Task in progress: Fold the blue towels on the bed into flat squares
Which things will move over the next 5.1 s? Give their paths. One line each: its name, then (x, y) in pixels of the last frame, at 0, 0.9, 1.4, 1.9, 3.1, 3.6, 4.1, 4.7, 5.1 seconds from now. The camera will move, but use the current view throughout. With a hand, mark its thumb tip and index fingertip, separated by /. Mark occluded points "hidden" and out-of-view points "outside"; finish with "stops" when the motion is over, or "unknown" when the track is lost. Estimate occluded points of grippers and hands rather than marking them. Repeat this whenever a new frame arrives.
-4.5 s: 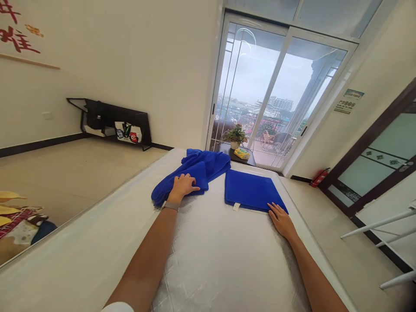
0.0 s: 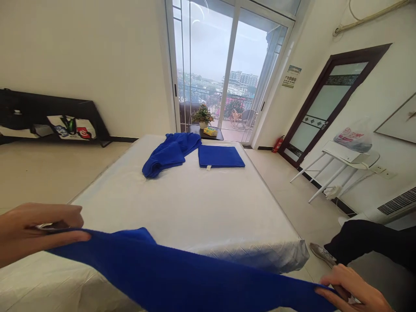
blue towel: hidden (182, 177) (183, 205) (186, 216) (190, 215) (188, 212) (189, 213) (187, 211) (191, 210)

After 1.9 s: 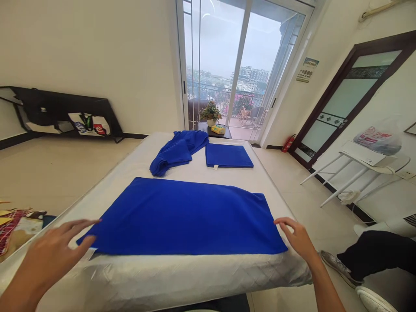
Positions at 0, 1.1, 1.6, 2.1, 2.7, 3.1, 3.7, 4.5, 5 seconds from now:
blue towel: (192, 217) (195, 215) (193, 212) (195, 213) (193, 210) stops
right hand: (279, 222)/(274, 222) (260, 191)/(259, 186) (275, 223)/(275, 221) (272, 207)/(271, 207) (260, 184)/(261, 185) (262, 182)/(262, 179) (207, 189)/(210, 181) (255, 186)/(260, 181) (200, 189)/(205, 180)

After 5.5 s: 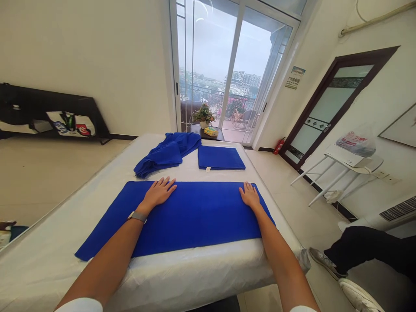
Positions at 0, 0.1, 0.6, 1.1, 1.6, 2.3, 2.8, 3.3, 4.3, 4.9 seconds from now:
left hand: (175, 188)/(175, 179) (174, 187)/(174, 179) (136, 191)/(136, 183) (138, 190)/(137, 181) unknown
right hand: (239, 188)/(244, 183) (243, 188)/(247, 183) (243, 188)/(248, 183) (198, 187)/(201, 180) (229, 188)/(232, 182) unknown

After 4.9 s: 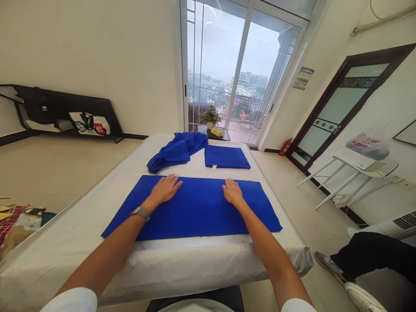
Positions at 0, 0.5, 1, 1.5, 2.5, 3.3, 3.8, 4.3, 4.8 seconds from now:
left hand: (181, 185)/(179, 177) (180, 191)/(179, 181) (152, 198)/(153, 189) (184, 218)/(186, 202) (193, 199)/(189, 188) (189, 185)/(187, 177) (156, 183)/(155, 175) stops
right hand: (224, 186)/(227, 179) (232, 189)/(236, 182) (246, 191)/(249, 185) (221, 209)/(225, 198) (221, 193)/(222, 185) (224, 187)/(227, 181) (251, 186)/(255, 182) (252, 186)/(256, 182) (207, 184)/(210, 177)

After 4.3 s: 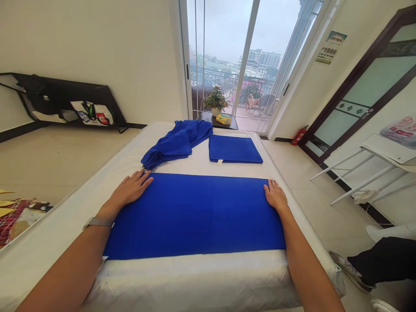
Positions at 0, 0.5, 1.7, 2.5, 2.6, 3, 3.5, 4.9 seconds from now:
left hand: (150, 180)/(149, 171) (152, 180)/(151, 171) (181, 180)/(178, 171) (156, 182)/(154, 172) (157, 182)/(154, 171) (157, 182)/(155, 171) (157, 181)/(155, 171) (162, 182)/(160, 173)
right hand: (265, 185)/(269, 179) (211, 184)/(215, 175) (264, 185)/(269, 179) (265, 185)/(269, 179) (265, 185)/(270, 179) (211, 185)/(215, 175) (261, 185)/(266, 179) (255, 186)/(259, 179)

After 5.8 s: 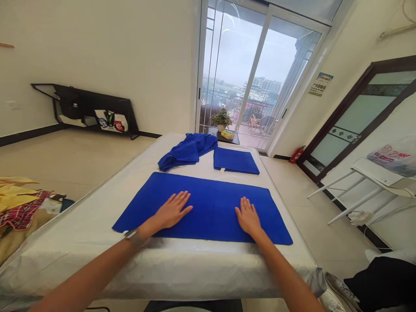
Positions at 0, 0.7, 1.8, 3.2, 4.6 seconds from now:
blue towel: (208, 206) (208, 206) (207, 209) (205, 209) (172, 206)
left hand: (189, 209)/(190, 196) (212, 229)/(217, 210) (276, 252)/(271, 242) (262, 235)/(264, 234) (126, 226)/(122, 224)
right hand: (237, 209)/(242, 200) (212, 219)/(215, 206) (269, 191)/(268, 191) (259, 173)/(256, 171) (160, 175)/(159, 174)

